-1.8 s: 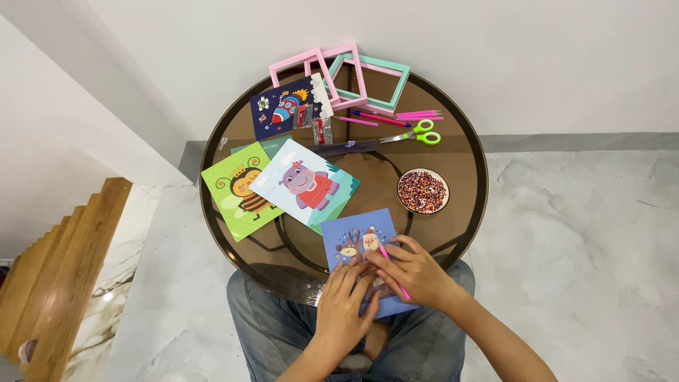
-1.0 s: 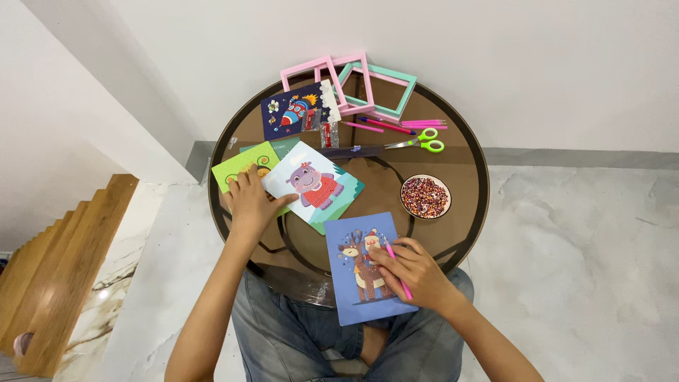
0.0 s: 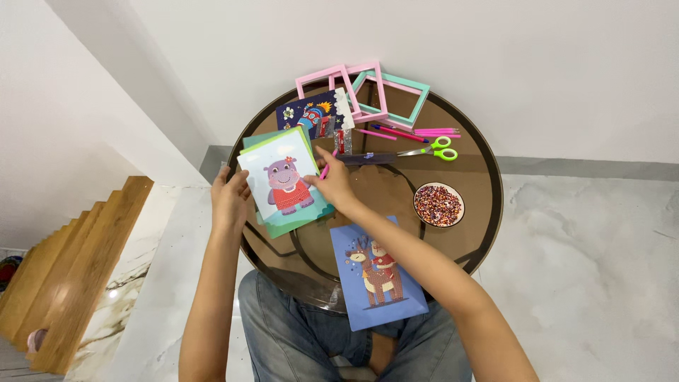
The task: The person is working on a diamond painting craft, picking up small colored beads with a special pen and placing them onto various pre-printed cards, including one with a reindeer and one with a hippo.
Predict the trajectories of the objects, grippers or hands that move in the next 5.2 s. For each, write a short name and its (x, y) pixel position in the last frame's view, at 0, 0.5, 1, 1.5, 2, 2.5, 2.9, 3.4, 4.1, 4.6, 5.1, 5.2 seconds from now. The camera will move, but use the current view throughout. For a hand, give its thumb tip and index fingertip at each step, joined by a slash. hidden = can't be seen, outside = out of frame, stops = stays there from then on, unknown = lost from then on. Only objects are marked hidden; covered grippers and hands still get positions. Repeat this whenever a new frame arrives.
stack of picture cards with hippo card on top: (284, 180) (271, 198) (249, 193) (255, 191) (248, 195) stops
pink diamond painting pen: (328, 164) (319, 191) (378, 151) (357, 176) (350, 205) (367, 192) (476, 192) (469, 192) (470, 186) (465, 188) (459, 193) (457, 196)
pink diamond painting pen: (336, 200) (336, 200) (336, 200) (329, 198) (310, 186) (321, 190) (335, 186) (349, 196) (330, 186) (329, 182) (335, 183) (336, 183)
left hand: (250, 170)/(230, 167) (251, 211)/(243, 199) (234, 192)/(216, 200) (306, 211)/(305, 194) (298, 206)/(298, 203) (314, 197)/(311, 198) (328, 196)/(326, 197) (335, 198)/(335, 199) (338, 211)/(336, 205) (341, 209)/(338, 194) (366, 219)/(342, 217) (366, 219)/(344, 215)
right hand: (305, 179)/(315, 149) (295, 201)/(298, 190) (358, 151)/(350, 141) (370, 199)/(343, 168) (360, 218)/(335, 189) (363, 196)/(347, 170) (442, 195)/(443, 171) (442, 204)/(440, 177) (447, 202)/(439, 173) (440, 203)/(435, 187) (435, 203)/(430, 195) (435, 204)/(429, 197)

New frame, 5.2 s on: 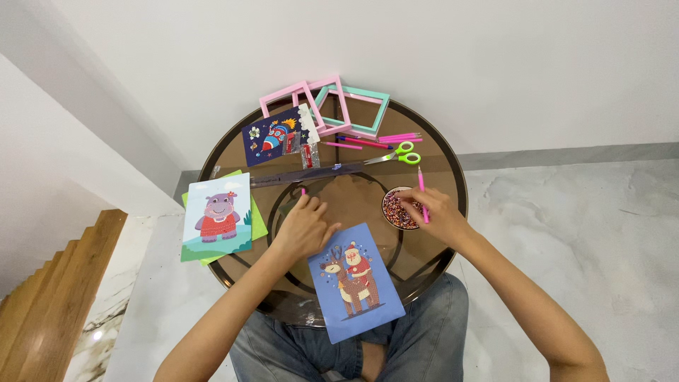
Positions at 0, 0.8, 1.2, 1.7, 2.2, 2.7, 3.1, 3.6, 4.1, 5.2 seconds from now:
pink diamond painting pen: (422, 195) (449, 200) (443, 200) (438, 203) (406, 258) (436, 206) (427, 204) (340, 150) (324, 143) (292, 138)
small clear packets of red beads: (302, 151) (302, 151) (302, 151) (302, 151) (302, 151) (302, 151) (302, 151) (306, 151) (299, 144) (280, 154)
left hand: (340, 227)/(318, 226) (402, 212)/(403, 210) (401, 215)/(397, 208) (401, 208)/(398, 207) (404, 208)/(397, 204) (397, 206)/(388, 208) (349, 232)/(346, 234) (304, 271)/(313, 281) (298, 273)/(309, 281) (299, 273)/(309, 282)
right hand: (402, 205)/(396, 199) (426, 205)/(420, 197) (420, 207)/(414, 198) (412, 213)/(407, 201) (392, 261)/(381, 247) (408, 212)/(407, 205) (403, 207)/(400, 201) (321, 149)/(327, 152) (309, 142)/(314, 147) (291, 155)/(285, 151)

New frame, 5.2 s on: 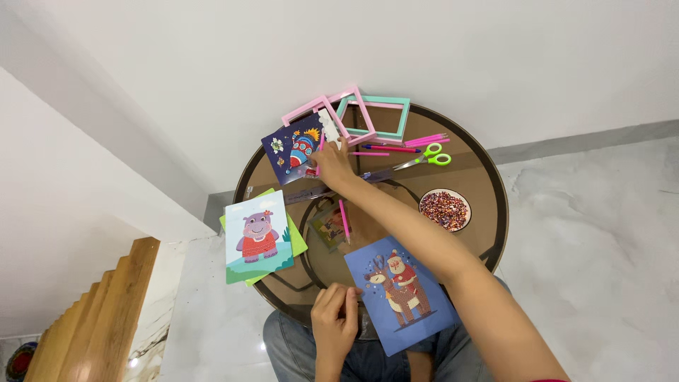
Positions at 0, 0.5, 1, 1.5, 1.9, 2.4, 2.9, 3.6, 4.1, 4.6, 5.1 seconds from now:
dark blue rocket card: (300, 147) (300, 147) (300, 147) (302, 142) (299, 141) (297, 150) (353, 168) (392, 260) (388, 258) (325, 243) (318, 254)
pink diamond painting pen: (320, 152) (344, 125) (470, 138) (457, 153) (457, 157) (465, 154) (483, 162) (462, 230) (449, 229) (452, 258) (442, 331)
small clear packets of red beads: (312, 170) (324, 147) (433, 150) (427, 170) stops
left hand: (352, 289)/(362, 297) (348, 291)/(359, 298) (319, 232)/(325, 219) (306, 155)/(306, 162) (293, 155)/(298, 161) (292, 169)/(292, 173) (316, 187)/(327, 209) (377, 262)/(370, 257) (381, 261)/(374, 257) (315, 242)/(314, 242) (291, 250)/(296, 243)
right hand: (320, 170)/(314, 166) (324, 146)/(324, 141) (436, 147)/(439, 140) (432, 169)/(432, 159) (433, 166)/(432, 162) (443, 160)/(442, 154) (462, 151)/(446, 135) (421, 235)/(413, 226) (407, 236)/(404, 227) (409, 282)/(413, 237) (422, 354)/(408, 327)

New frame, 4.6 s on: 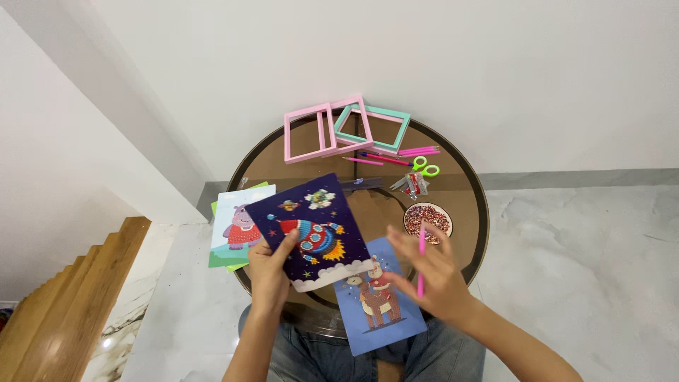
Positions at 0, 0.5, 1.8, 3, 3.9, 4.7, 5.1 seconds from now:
blue Santa and reindeer card: (378, 297) (377, 296) (489, 163) (454, 180) (447, 178) (455, 178) (455, 178)
dark blue rocket card: (309, 232) (302, 243) (301, 240) (348, 259) (340, 269) (331, 268) (328, 263)
pink diamond painting pen: (421, 260) (407, 329) (524, 219) (417, 245) (473, 173) (365, 118) (352, 114)
left hand: (300, 231)/(299, 231) (277, 237)/(284, 232) (291, 242)/(289, 233) (345, 269)/(335, 257) (334, 266)/(331, 258) (323, 265)/(301, 249) (319, 263)/(293, 248)
right hand: (381, 278)/(388, 236) (386, 349)/(376, 321) (501, 199)/(495, 202) (381, 266)/(385, 250) (442, 176)/(446, 179) (347, 121)/(358, 130) (335, 133)/(341, 137)

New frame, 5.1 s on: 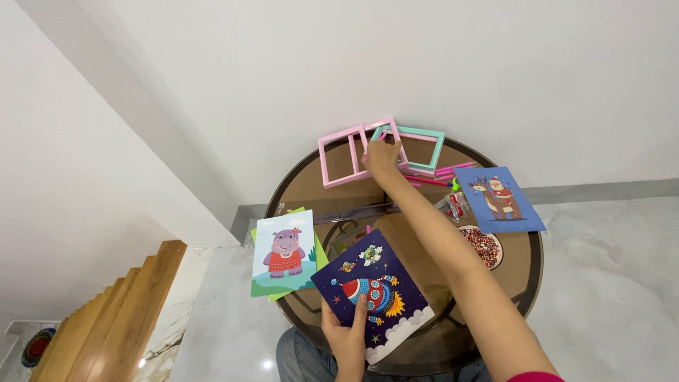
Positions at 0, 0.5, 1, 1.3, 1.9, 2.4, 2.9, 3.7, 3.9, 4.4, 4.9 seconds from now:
dark blue rocket card: (371, 295) (397, 303) (417, 309) (417, 309) (417, 309) (414, 309) (417, 310) (426, 308) (429, 314) (401, 332) (405, 331)
pink picture frame: (346, 156) (366, 145) (448, 282) (445, 309) (430, 316) (424, 322) (427, 323) (438, 326) (441, 330) (413, 339) (411, 341)
pink diamond painting pen: (383, 137) (406, 136) (512, 270) (505, 300) (485, 310) (479, 315) (479, 316) (498, 305) (502, 314) outside (458, 380)
left hand: (362, 295)/(333, 278) (382, 295)/(358, 275) (373, 294)/(355, 272) (362, 294)/(352, 275) (372, 277)/(361, 268) (381, 274)/(360, 269) (384, 274)/(368, 263) (388, 321)/(393, 301) (384, 320)/(391, 312) (351, 313)/(356, 285) (352, 309)/(361, 290)
right hand: (366, 157)/(373, 160) (395, 148)/(400, 152) (475, 277)/(491, 284) (472, 306)/(488, 313) (454, 318)/(472, 324) (449, 321)/(468, 330) (449, 321)/(467, 331) (469, 317)/(472, 303) (471, 325)/(472, 312) (425, 375)/(425, 369) (429, 371)/(423, 361)

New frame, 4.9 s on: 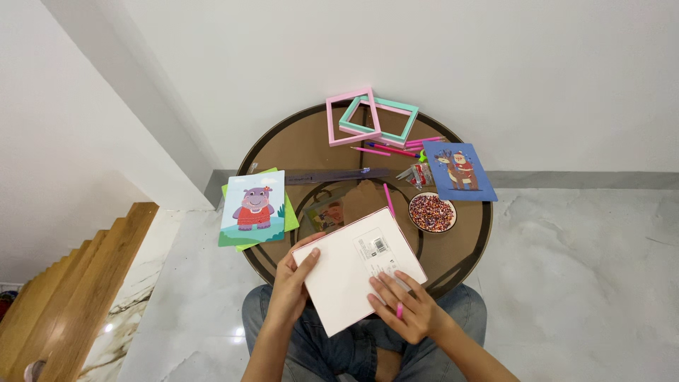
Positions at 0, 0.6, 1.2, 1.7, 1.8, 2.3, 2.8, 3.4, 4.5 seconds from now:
dark blue rocket card: (359, 270) (382, 263) (381, 261) (379, 265) (378, 267) (374, 273) (373, 275) (362, 261) (372, 278)
pink picture frame: (359, 267) (382, 264) (381, 261) (379, 265) (378, 267) (374, 273) (373, 275) (362, 262) (371, 278)
pink diamond painting pen: (400, 310) (436, 254) (436, 252) (441, 233) (439, 233) (434, 234) (431, 235) (422, 245) (433, 251)
left hand: (313, 250)/(324, 237) (348, 245)/(352, 246) (352, 245)/(351, 239) (350, 243)/(353, 231) (346, 235)/(352, 226) (346, 228)/(353, 230) (351, 231)/(357, 224) (335, 221)/(341, 236) (359, 248)/(358, 262)
right hand: (376, 303)/(372, 295) (411, 255)/(413, 243) (409, 251)/(414, 240) (412, 224)/(410, 216) (412, 225)/(409, 217) (408, 226)/(404, 220) (404, 231)/(401, 225) (397, 249)/(394, 237) (410, 253)/(404, 235)

